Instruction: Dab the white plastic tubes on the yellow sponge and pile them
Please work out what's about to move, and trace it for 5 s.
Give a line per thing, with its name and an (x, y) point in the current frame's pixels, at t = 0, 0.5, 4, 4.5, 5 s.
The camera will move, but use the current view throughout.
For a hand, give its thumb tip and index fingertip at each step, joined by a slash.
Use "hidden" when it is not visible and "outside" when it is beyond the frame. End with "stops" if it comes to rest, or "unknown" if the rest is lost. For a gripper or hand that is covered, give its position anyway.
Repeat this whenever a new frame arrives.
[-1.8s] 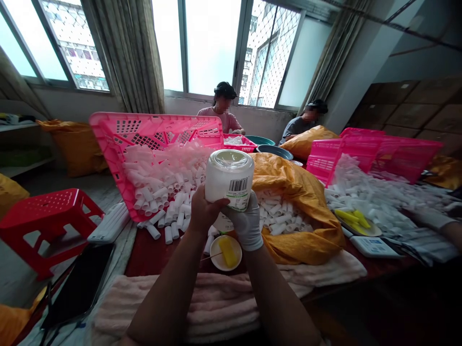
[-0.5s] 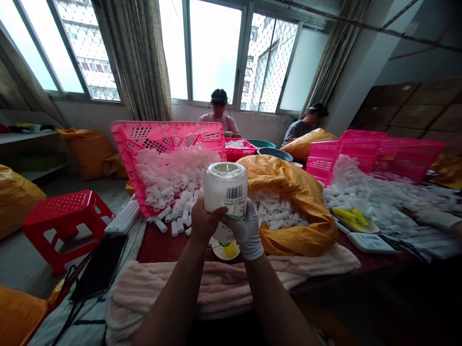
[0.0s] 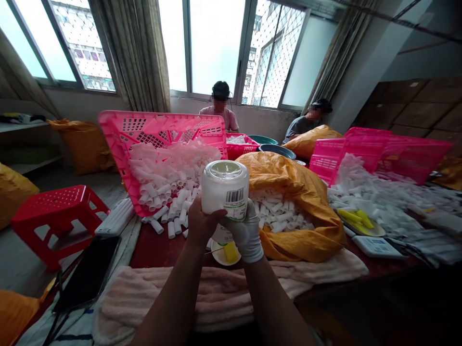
white plastic bottle with green cap: (225, 196) (224, 195) (354, 209) stops
left hand: (226, 208)/(215, 196) (223, 209)/(213, 193) (194, 262)/(202, 251) (193, 232)/(199, 225) (210, 187)/(207, 191)
right hand: (228, 208)/(236, 198) (216, 215)/(231, 199) (271, 201)/(271, 194) (277, 195)/(278, 187) (282, 252)/(273, 242)

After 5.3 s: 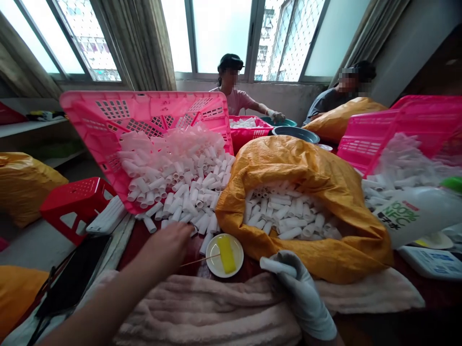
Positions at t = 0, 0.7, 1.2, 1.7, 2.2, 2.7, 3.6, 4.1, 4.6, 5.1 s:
narrow white plastic tube: (277, 267) (252, 257) (249, 256) (249, 255) (249, 255) (240, 251) (244, 245) (245, 244) (239, 246) (226, 235)
left hand: (186, 235)/(194, 227) (200, 266)/(202, 274) (201, 264)/(199, 274) (200, 263)/(201, 270) (198, 258)/(200, 262) (198, 257)/(203, 257) (202, 259)/(207, 262) (193, 249)/(210, 241) (196, 256)/(199, 253) (204, 260)/(200, 261)
right hand: (280, 271)/(279, 254) (254, 258)/(251, 248) (251, 256)/(248, 248) (251, 255)/(247, 247) (254, 259)/(250, 249) (242, 254)/(237, 241) (248, 248)/(246, 238) (250, 246)/(246, 237) (245, 250)/(241, 233) (231, 238)/(224, 229)

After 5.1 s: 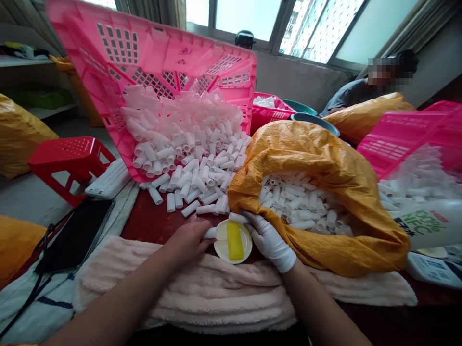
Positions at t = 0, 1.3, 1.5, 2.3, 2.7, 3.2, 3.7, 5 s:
narrow white plastic tube: (239, 218) (235, 224) (238, 225) (232, 233) (237, 248) (284, 308) hidden hidden
white plastic tube: (209, 234) (207, 234) (208, 234) (211, 232) (223, 249) (260, 308) hidden hidden
white plastic tube: hidden hidden hidden hidden hidden hidden (187, 217) (208, 236)
left hand: (214, 239)/(209, 240) (211, 239)/(208, 239) (211, 239)/(208, 240) (208, 236)/(215, 228) (221, 255)/(215, 253) (246, 318)/(254, 299) (195, 221)/(190, 215) (211, 239)/(204, 243)
right hand: (245, 222)/(237, 211) (245, 227)/(240, 220) (245, 226)/(239, 221) (247, 228)/(243, 222) (238, 227)/(233, 241) (293, 306)/(286, 290) unknown

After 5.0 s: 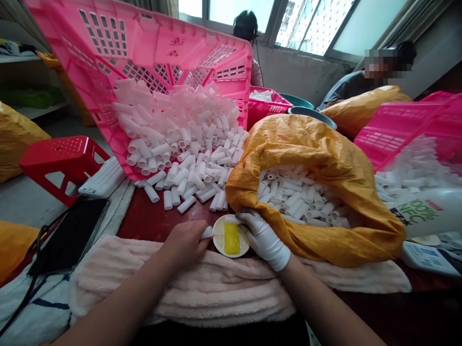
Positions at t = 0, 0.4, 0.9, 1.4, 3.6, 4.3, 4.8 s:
narrow white plastic tube: (234, 219) (233, 220) (237, 221) (229, 238) hidden hidden hidden
left hand: (209, 236)/(202, 239) (209, 236)/(202, 239) (209, 236)/(203, 239) (213, 242)/(215, 233) (211, 235)/(204, 238) stops
right hand: (240, 223)/(233, 217) (241, 223)/(235, 216) (244, 224)/(238, 218) (246, 236)/(243, 228) unknown

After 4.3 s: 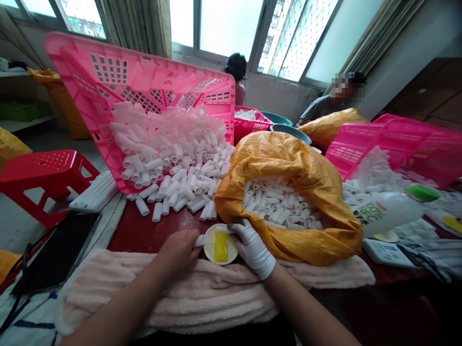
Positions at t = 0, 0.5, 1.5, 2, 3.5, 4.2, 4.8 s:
white plastic tube: (199, 241) (197, 241) (206, 248) (214, 267) hidden hidden hidden
narrow white plastic tube: (225, 229) (224, 230) (221, 246) (223, 266) hidden hidden hidden
white plastic tube: hidden hidden hidden hidden (141, 208) (197, 236) (199, 238)
narrow white plastic tube: hidden hidden hidden hidden hidden (249, 219) (237, 224)
left hand: (200, 245)/(195, 249) (198, 243)/(198, 247) (206, 251)/(205, 250) (218, 279)/(215, 276) (143, 215)/(146, 208) (196, 242)/(194, 244) (201, 241)/(194, 244)
right hand: (231, 233)/(224, 229) (232, 235)/(224, 227) (228, 247)/(226, 241) (219, 252)/(218, 267) (339, 294)/(330, 283) (258, 216)/(254, 210) unknown

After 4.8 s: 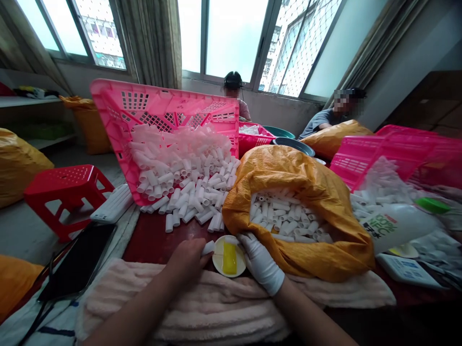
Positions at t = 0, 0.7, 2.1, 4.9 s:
narrow white plastic tube: (245, 235) (232, 240) (222, 245) hidden
left hand: (210, 252)/(203, 255) (210, 250)/(203, 253) (208, 255)/(211, 248) (212, 250)/(208, 250)

